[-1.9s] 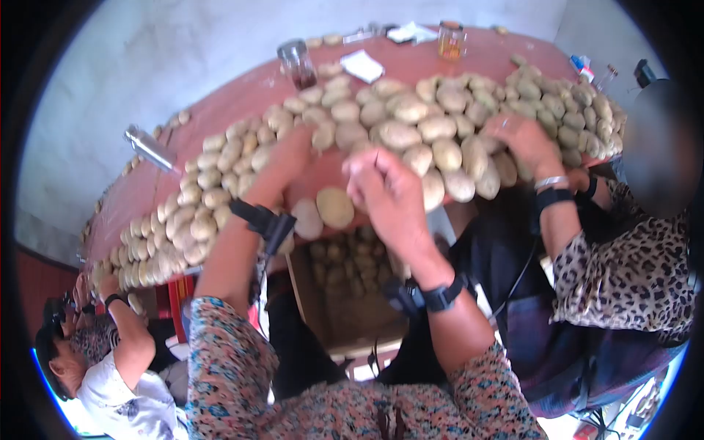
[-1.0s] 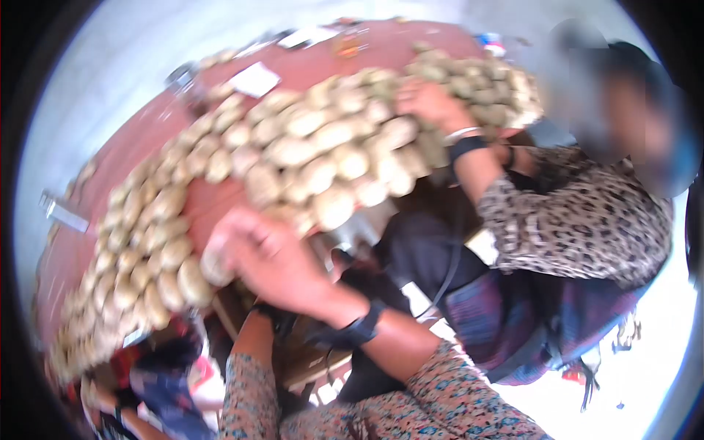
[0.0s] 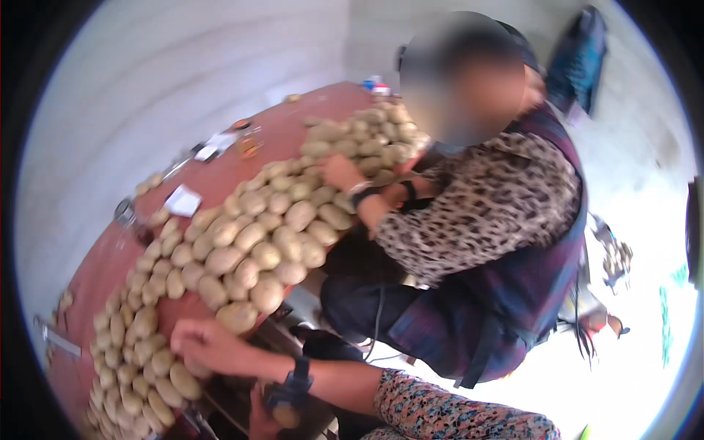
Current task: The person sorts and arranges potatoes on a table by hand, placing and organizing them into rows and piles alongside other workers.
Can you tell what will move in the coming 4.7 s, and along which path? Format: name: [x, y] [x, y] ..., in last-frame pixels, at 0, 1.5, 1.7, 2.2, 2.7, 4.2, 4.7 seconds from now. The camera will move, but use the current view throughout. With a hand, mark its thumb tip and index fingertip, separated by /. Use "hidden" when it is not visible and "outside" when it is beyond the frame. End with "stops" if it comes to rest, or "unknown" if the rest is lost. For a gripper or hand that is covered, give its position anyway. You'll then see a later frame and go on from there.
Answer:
small oval tan potato: [286, 415] [144, 344] [156, 339] [172, 335] [171, 329] [183, 302] [183, 302]
left hand: [255, 379]/[284, 377] [139, 306]/[140, 305] [146, 305]/[144, 304] [164, 321]/[160, 317] [186, 322]/[172, 308] [242, 375]/[231, 368] [285, 387]/[285, 392]
right hand: [178, 341]/[180, 345] [185, 308]/[187, 321] [183, 312]/[182, 322] [185, 310]/[185, 320] [193, 294]/[192, 304] [187, 310]/[190, 321] [189, 303]/[191, 316]

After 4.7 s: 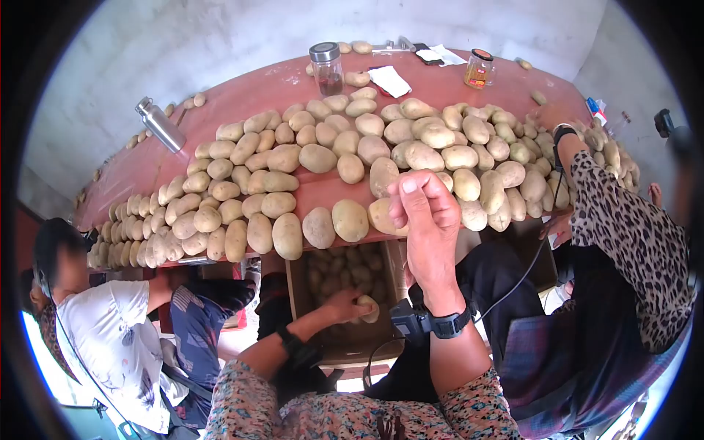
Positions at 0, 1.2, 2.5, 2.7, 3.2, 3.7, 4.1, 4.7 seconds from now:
greenish-yellow oval potato: [367, 308] [340, 189] stops
oval beige potato: hidden [318, 186] [305, 174] [293, 165] [300, 169] [310, 177] stops
left hand: [374, 306]/[366, 308] [333, 166]/[328, 167] [298, 176]/[296, 155] [288, 171]/[295, 150] [303, 177]/[304, 158] [311, 192]/[309, 162] [333, 275]/[332, 275] [366, 276]/[367, 263]
right hand: [406, 177]/[393, 190] [412, 179]/[403, 191] [393, 187]/[385, 195] [390, 189]/[382, 198] [390, 193]/[382, 202] [390, 197]/[384, 205] [410, 178]/[390, 194] [407, 174]/[391, 192]

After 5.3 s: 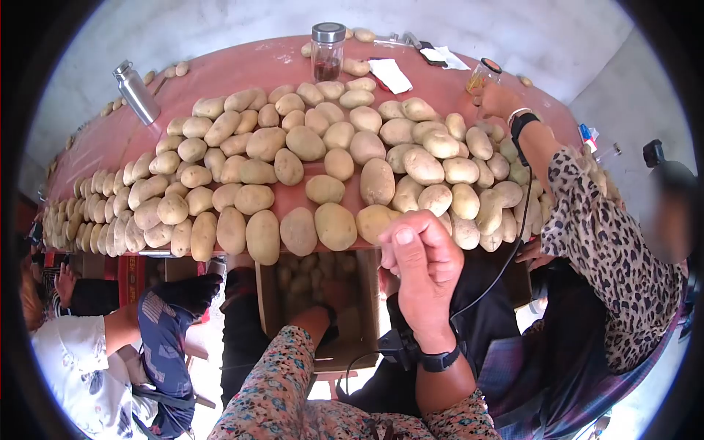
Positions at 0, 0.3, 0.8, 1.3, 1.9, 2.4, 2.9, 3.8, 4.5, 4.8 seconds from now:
long tan potato: hidden hidden [307, 206] [312, 165] [351, 173] stops
small yellowish potato: hidden hidden [279, 211] [288, 162] [321, 163] [318, 162] stops
left hand: [343, 287]/[343, 275] [341, 314]/[345, 303] [318, 235]/[311, 188] [311, 170]/[295, 150] [340, 167]/[336, 143] [327, 185]/[334, 170] [331, 184]/[343, 153] [318, 184]/[338, 161] [310, 323]/[308, 318] [298, 253]/[293, 242]
right hand: [402, 221]/[388, 239] [404, 213]/[392, 226] [433, 208]/[416, 220] unknown

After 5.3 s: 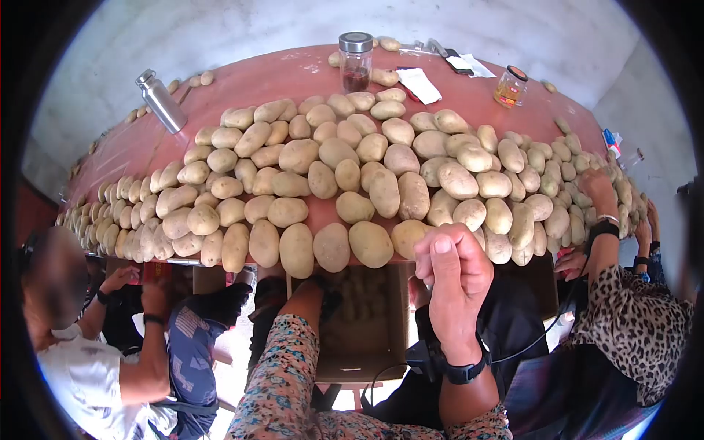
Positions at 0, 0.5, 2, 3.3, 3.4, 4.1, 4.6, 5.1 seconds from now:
left hand: [335, 258]/[329, 245] [336, 257]/[331, 243] [261, 176]/[236, 170] [332, 315]/[332, 312] [333, 299]/[333, 292] [338, 269]/[338, 263] [338, 275]/[337, 272] [136, 235]/[142, 218]
right hand: [438, 233]/[420, 249] [401, 242]/[388, 258] [429, 227]/[411, 245] [416, 235]/[396, 251] [411, 234]/[393, 250] [400, 239]/[388, 254] [433, 198]/[414, 215] [403, 195]/[405, 207]

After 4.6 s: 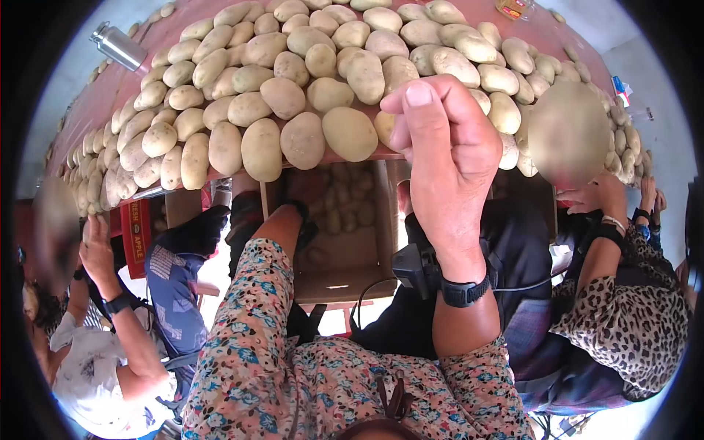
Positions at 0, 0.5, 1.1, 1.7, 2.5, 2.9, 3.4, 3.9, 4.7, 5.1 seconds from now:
oblong yellow potato: hidden hidden [341, 201] [187, 165] [180, 159] [198, 171] [202, 176] [188, 110] [202, 71] [202, 71]
left hand: [318, 175]/[317, 172] [104, 185]/[106, 166] [339, 202]/[330, 190] [182, 172]/[171, 171] [161, 166]/[155, 166] [166, 163]/[171, 161] [202, 196]/[184, 167] [200, 128]/[171, 101] [180, 34]/[176, 22] [216, 24]/[209, 8]
right hand: [414, 81]/[387, 106] [372, 78]/[375, 95] [323, 104]/[312, 129] [352, 140]/[339, 165] [353, 152]/[346, 171] [348, 156]/[341, 175] [338, 164]/[332, 182] [345, 162]/[340, 179] [248, 169]/[263, 176] [195, 169]/[216, 173]

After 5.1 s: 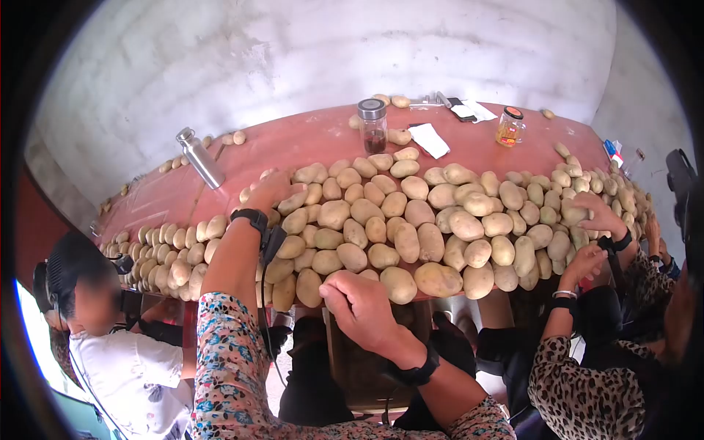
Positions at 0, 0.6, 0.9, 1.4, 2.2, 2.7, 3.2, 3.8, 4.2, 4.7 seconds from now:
pale cream potato: [267, 176] [295, 159] [272, 224] [266, 219] [294, 201] [278, 204] [273, 218] stops
left hand: [301, 184]/[293, 167] [297, 159]/[279, 162] [276, 210]/[251, 215] [265, 220]/[261, 214] [296, 181]/[301, 183] [269, 194]/[271, 193] [268, 197]/[261, 203] [264, 180]/[266, 168] [277, 175]/[279, 171] [248, 190]/[253, 182]
right hand: [325, 286]/[334, 292] [327, 286]/[336, 290] [329, 292]/[335, 294] [330, 295]/[342, 300] [334, 290]/[340, 291] [337, 294]/[346, 297] [325, 297]/[332, 297] [327, 313]/[340, 313] [320, 321]/[330, 315] [314, 329]/[324, 324]

